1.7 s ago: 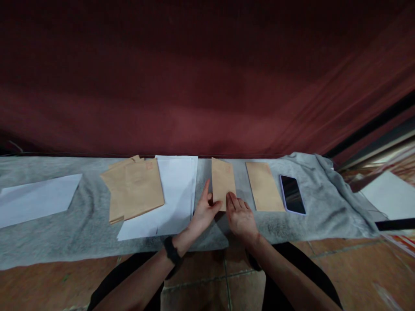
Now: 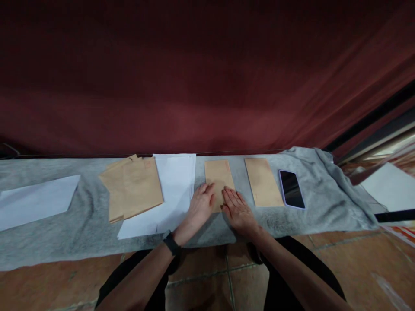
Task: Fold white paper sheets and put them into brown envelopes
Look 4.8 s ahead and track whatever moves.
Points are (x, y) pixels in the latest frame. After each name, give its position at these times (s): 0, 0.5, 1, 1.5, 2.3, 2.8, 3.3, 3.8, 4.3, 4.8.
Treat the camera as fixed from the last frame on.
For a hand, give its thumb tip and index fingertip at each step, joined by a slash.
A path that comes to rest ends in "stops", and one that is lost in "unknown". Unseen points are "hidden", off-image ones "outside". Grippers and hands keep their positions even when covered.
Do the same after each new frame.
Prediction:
brown envelope: (220, 184) (220, 185) (220, 185) (220, 185) (218, 186) (216, 184) (255, 165) (264, 180) (252, 183) (252, 183)
left hand: (214, 196)/(217, 185) (228, 176)/(228, 166) (229, 187)/(232, 176) (234, 208)/(238, 197) (243, 237)/(239, 210) (243, 237)/(239, 212) (242, 231)/(245, 213) (235, 220)/(235, 204) (193, 202)/(186, 190) (186, 207)/(189, 201)
right hand: (225, 207)/(222, 192) (221, 213)/(221, 196) (232, 199)/(229, 206) (234, 192)/(230, 195) (238, 195)/(238, 197) (236, 196)/(237, 199) (271, 181)/(269, 185) (282, 191)/(279, 190) (250, 194)/(251, 183) (247, 193)/(246, 184)

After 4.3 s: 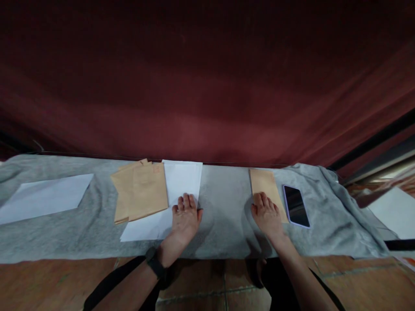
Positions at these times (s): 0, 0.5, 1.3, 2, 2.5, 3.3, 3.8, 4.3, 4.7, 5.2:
white paper sheet: (174, 201) (174, 202) (177, 206) (187, 212) (185, 213) (238, 202) (231, 208) (227, 202) (227, 203) (225, 205)
left hand: (197, 210)/(191, 197) (190, 214)/(193, 208) (197, 212)/(190, 200) (204, 212)/(194, 196) (204, 209)/(192, 194) (208, 205)/(214, 194) (194, 196)/(201, 187) (211, 204)/(210, 192) (212, 211)/(214, 203) (217, 212)/(216, 197)
right hand: (254, 207)/(255, 196) (251, 206)/(251, 196) (217, 208)/(211, 204) (214, 202)/(211, 200) unknown

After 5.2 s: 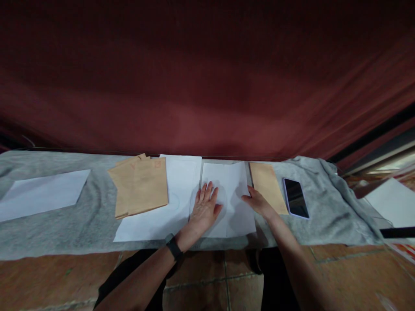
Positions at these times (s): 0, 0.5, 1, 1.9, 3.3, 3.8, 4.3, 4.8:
left hand: (218, 205)/(217, 191) (228, 207)/(225, 192) (233, 210)/(229, 195) (227, 213)/(218, 192) (226, 199)/(228, 184) (220, 208)/(216, 191) (220, 219)/(216, 201) (205, 189)/(203, 183)
right hand: (244, 199)/(238, 190) (245, 196)/(246, 184) (244, 194)/(247, 180) (230, 200)/(236, 186) (225, 192)/(225, 181) (233, 202)/(240, 187) (233, 213)/(239, 197) (247, 192)/(248, 186)

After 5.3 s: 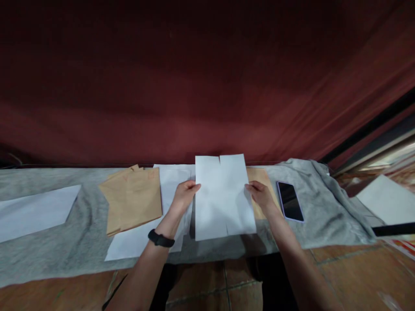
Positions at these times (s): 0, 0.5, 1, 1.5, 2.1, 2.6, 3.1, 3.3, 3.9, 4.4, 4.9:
left hand: (204, 185)/(201, 191) (200, 196)/(199, 194) (201, 209)/(198, 214) (202, 205)/(202, 205) (199, 208)/(200, 198) (225, 212)/(227, 195) (218, 202)/(212, 188) (216, 202)/(208, 188) (221, 208)/(220, 193) (214, 206)/(207, 192) (202, 197)/(202, 186)
right hand: (245, 185)/(247, 190) (252, 202)/(249, 199) (247, 210)/(246, 216) (247, 209)/(248, 210) (246, 212)/(250, 197) (223, 203)/(221, 192) (226, 201)/(232, 188) (229, 202)/(237, 188) (225, 205)/(227, 192) (228, 203)/(234, 189) (228, 203)/(233, 189)

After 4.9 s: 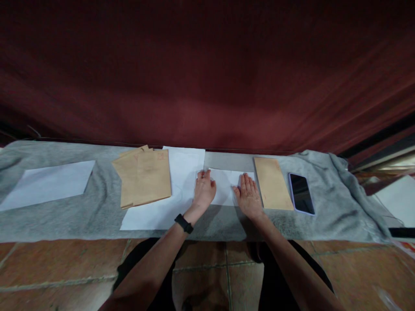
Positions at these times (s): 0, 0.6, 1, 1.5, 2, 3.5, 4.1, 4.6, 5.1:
left hand: (210, 181)/(210, 171) (221, 186)/(221, 175) (229, 190)/(218, 175) (226, 191)/(224, 177) (228, 194)/(226, 181) (217, 201)/(214, 187) (228, 189)/(230, 176) (226, 185)/(221, 172) (222, 189)/(218, 175)
right hand: (235, 189)/(242, 176) (227, 191)/(227, 178) (233, 187)/(235, 175) (234, 185)/(235, 174) (233, 187)/(238, 175) (238, 204)/(246, 189) (230, 186)/(231, 176) (233, 184)/(241, 173) (238, 190)/(243, 176)

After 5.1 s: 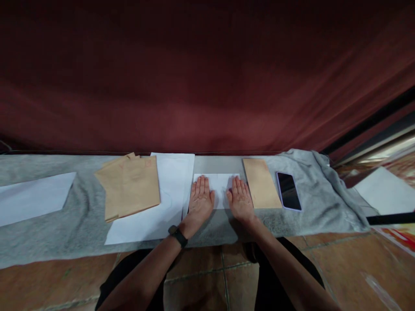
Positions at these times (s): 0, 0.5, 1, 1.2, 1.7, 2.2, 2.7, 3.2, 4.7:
white paper sheet: (217, 191) (217, 191) (217, 191) (218, 190) (224, 184) (212, 168) (217, 172) (221, 188) (218, 194)
left hand: (212, 194)/(208, 179) (217, 204)/(214, 188) (219, 208)/(213, 189) (221, 210)/(213, 189) (215, 198)/(223, 187) (211, 171)/(209, 169) (211, 173)/(209, 167) (214, 185)/(211, 179) (213, 191)/(209, 178)
right hand: (228, 193)/(232, 179) (224, 202)/(228, 187) (238, 190)/(243, 181) (238, 190)/(238, 187) (244, 186)/(245, 184) (246, 181)/(246, 177) (236, 180)/(238, 184) (236, 184)/(236, 187) (227, 188)/(232, 176)

